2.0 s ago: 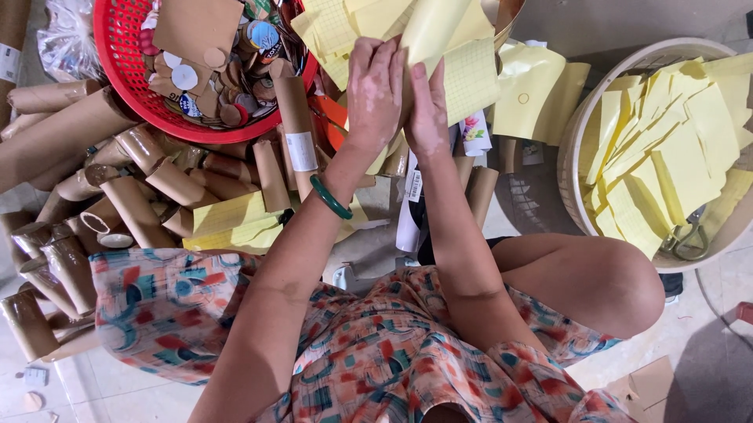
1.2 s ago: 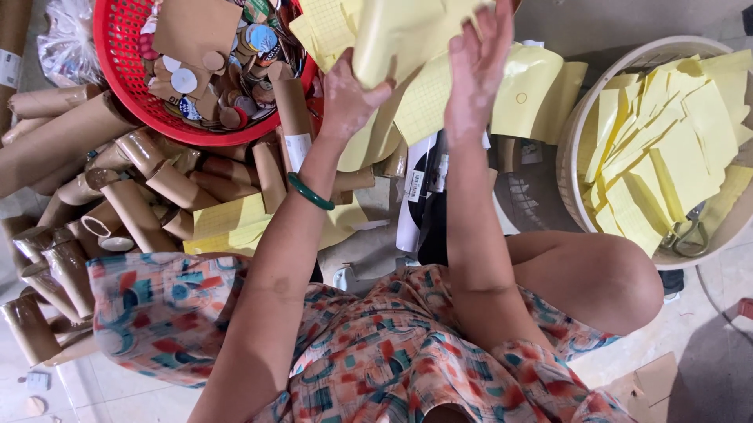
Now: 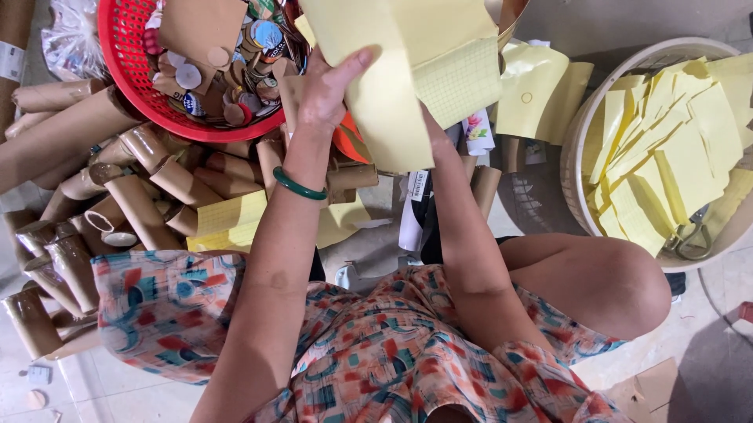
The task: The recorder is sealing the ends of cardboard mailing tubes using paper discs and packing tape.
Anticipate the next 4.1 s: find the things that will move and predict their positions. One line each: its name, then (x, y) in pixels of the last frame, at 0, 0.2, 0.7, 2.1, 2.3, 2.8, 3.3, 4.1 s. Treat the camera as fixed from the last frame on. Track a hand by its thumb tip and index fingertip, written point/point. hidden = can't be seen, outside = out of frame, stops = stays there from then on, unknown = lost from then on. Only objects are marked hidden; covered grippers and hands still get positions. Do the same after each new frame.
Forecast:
yellow paper sheet: (376, 76) (366, 85) (356, 90) (366, 75) (367, 67) (342, 65) (339, 59) (315, 60)
left hand: (369, 53)/(352, 28) (351, 43)/(343, 20) (340, 26)/(345, 17) (381, 43)/(371, 27) (390, 33)/(347, 8) (297, 14)/(311, 14) (296, 11)/(307, 12) (263, 24)/(262, 22)
right hand: (385, 101)/(375, 93) (375, 109)/(358, 86) (371, 116)/(360, 88) (361, 131)/(357, 107) (351, 120)/(372, 89) (372, 113)/(364, 61) (376, 76)/(377, 54) (369, 92)/(356, 83)

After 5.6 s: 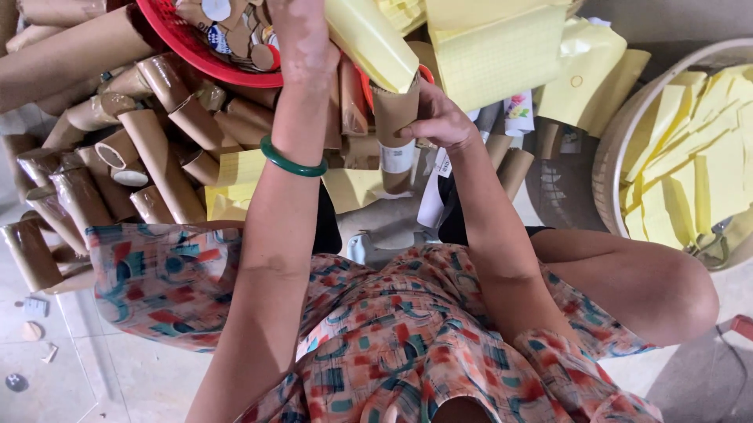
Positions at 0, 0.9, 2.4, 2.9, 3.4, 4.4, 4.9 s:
yellow paper sheet: (367, 38) (375, 36) (372, 9) (396, 59) (397, 116) (416, 171) (411, 169)
cardboard tube with white label: (397, 135) (438, 124) (439, 74) (409, 140) (402, 159) (413, 179) (410, 177)
left hand: outside outside (406, 7)/(418, 2) (420, 51)/(402, 29) (424, 148)/(411, 124) (431, 181)/(414, 130) (421, 191)/(416, 133)
right hand: (406, 136)/(385, 78) (418, 121)/(407, 69) (404, 95)/(442, 23) (392, 137)/(405, 62) (432, 135)/(415, 106) (428, 157)/(416, 147) (417, 167)/(419, 144)

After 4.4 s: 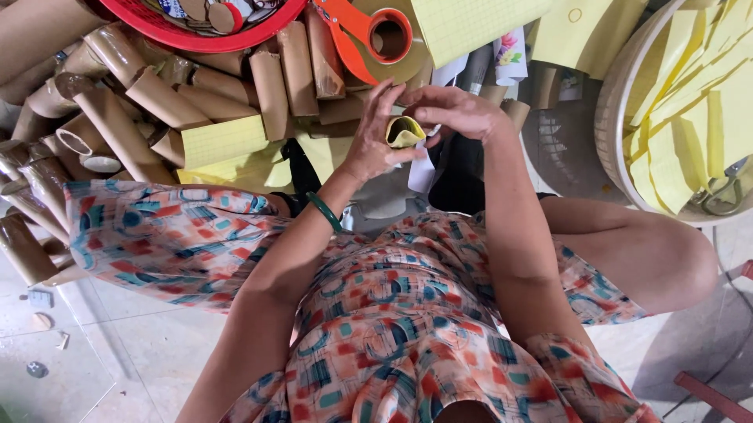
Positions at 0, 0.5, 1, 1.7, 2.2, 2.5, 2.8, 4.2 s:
yellow paper sheet: (405, 132) (401, 128) (396, 132) (395, 141) (391, 135) (384, 120) (380, 117) (353, 80)
cardboard tube with white label: (402, 141) (400, 138) (396, 140) (396, 145) (395, 147) (389, 135) (386, 132) (368, 116)
orange tape dispenser: (369, 38) (369, 38) (369, 38) (369, 38) outside outside outside outside
left hand: (423, 141)/(399, 84) (413, 153)/(404, 87) (398, 135)/(400, 116) (399, 135)/(398, 121) (399, 137)/(398, 112) (388, 120)/(387, 116) (383, 115)/(380, 108) outside
right hand: (417, 115)/(405, 104) (408, 126)/(409, 100) (401, 132)/(404, 114) (403, 95)/(398, 73) (367, 92)/(375, 16) (371, 73)/(368, 1) (388, 45)/outside (405, 53)/(419, 23)

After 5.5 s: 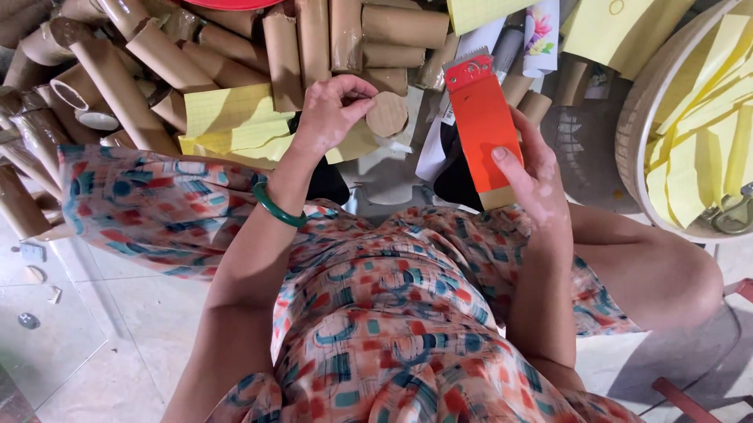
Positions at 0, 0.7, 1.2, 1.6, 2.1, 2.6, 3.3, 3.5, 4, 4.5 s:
orange tape dispenser: (484, 127) (481, 134) (481, 137) (475, 138) (476, 143) (458, 185) (455, 173) (511, 182) (478, 151) (459, 157)
left hand: (372, 101)/(372, 93) (389, 149)/(384, 140) (395, 140)/(388, 95) (394, 138)/(386, 83) (398, 141)/(390, 83) (395, 121)/(409, 119) (385, 104)/(399, 106) (331, 90)/(334, 87) (356, 96)/(361, 94) (422, 137)/(384, 94)
right hand: (493, 150)/(505, 109) (491, 149)/(502, 112) (489, 152)/(497, 115) (484, 153)/(495, 116) (489, 164)/(494, 122) (493, 223)/(481, 149) (494, 216)/(479, 140) (551, 211)/(527, 150) (488, 179)/(489, 126) (462, 185)/(462, 134)

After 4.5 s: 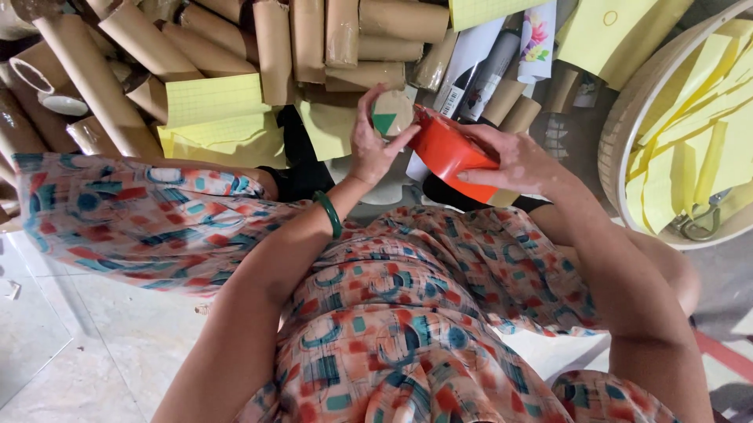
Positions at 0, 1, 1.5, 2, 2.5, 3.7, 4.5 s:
yellow paper sheet: hidden hidden hidden hidden hidden (391, 106) (395, 87)
cardboard tube with white label: (389, 123) (381, 120) (377, 119) (384, 115) (377, 95) (382, 112) (379, 98)
orange tape dispenser: (456, 153) (462, 145) (491, 138) (445, 153) (473, 124) (480, 103) (462, 95)
brown cardboard disc with green triangle: (392, 113) (378, 108) (371, 106) (383, 106) (375, 80) hidden hidden
left hand: (417, 131)/(379, 86) (382, 97)/(390, 96) (329, 84)/(333, 85) (407, 115)/(376, 71) (406, 89)/(364, 51) (364, 84)/(386, 97) outside
right hand: (458, 180)/(457, 129) (500, 180)/(476, 110) (494, 162)/(487, 109) (442, 166)/(440, 124) (447, 161)/(464, 100) (484, 125)/(498, 76) (476, 112)/(484, 66)

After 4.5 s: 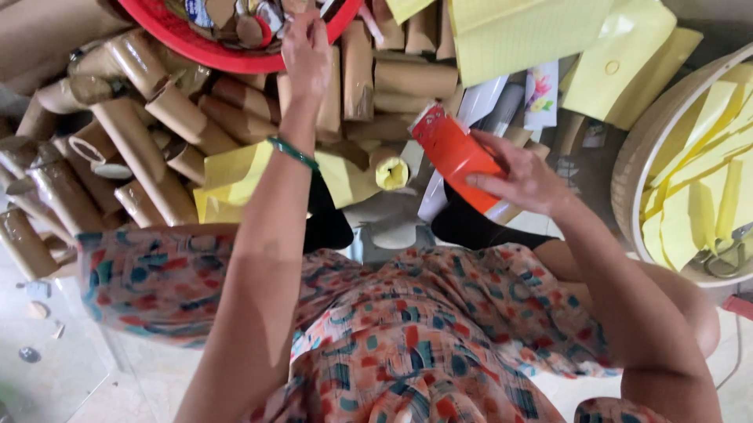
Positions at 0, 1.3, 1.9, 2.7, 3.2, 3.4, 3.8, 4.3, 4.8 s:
cardboard tube with white label: (387, 167) (387, 167) (387, 167) (387, 167) (387, 167) (387, 167) (377, 159) (377, 168) (409, 108)
orange tape dispenser: (459, 160) (474, 142) (473, 168) (458, 198) (469, 190) (443, 189) (437, 191) (473, 186) (482, 179)
white paper disc: hidden (386, 106) (382, 150) (381, 149) (381, 148) (381, 148) (379, 142) (380, 155) (439, 80)
left hand: (318, 20)/(317, 15) (367, 99)/(368, 92) (372, 139)/(372, 130) (378, 132)/(387, 127) (337, 128)/(340, 130) (358, 138)/(354, 134) (400, 157)/(364, 125) (378, 180)/(377, 125) (396, 134)/(376, 73)
right hand: (471, 179)/(480, 131) (486, 171)/(498, 116) (483, 195)/(496, 137) (490, 239)/(471, 162) (473, 215)/(467, 164) (449, 210)/(447, 163) (438, 220)/(438, 173) (483, 206)/(483, 155) (513, 216)/(493, 149)

